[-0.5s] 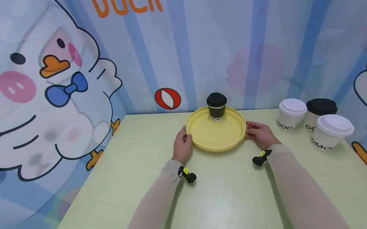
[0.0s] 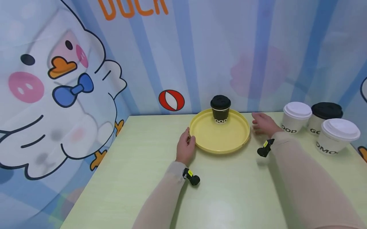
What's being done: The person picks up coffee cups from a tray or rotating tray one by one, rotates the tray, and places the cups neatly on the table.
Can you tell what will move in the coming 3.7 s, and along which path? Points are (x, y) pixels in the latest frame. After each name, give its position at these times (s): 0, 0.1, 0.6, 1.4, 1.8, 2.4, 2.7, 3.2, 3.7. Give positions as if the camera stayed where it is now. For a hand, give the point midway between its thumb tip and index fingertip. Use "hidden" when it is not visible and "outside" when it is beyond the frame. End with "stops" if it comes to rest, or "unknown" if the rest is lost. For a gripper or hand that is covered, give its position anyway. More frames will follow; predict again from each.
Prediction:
small black coffee cup with black lid: (220, 109) (220, 109) (220, 109) (221, 107) (234, 100) (274, 109) (291, 118) (303, 125) (305, 133)
right hand: (248, 113) (245, 105) (222, 100) (218, 101) (231, 94) (272, 101) (287, 110) (298, 121) (303, 128)

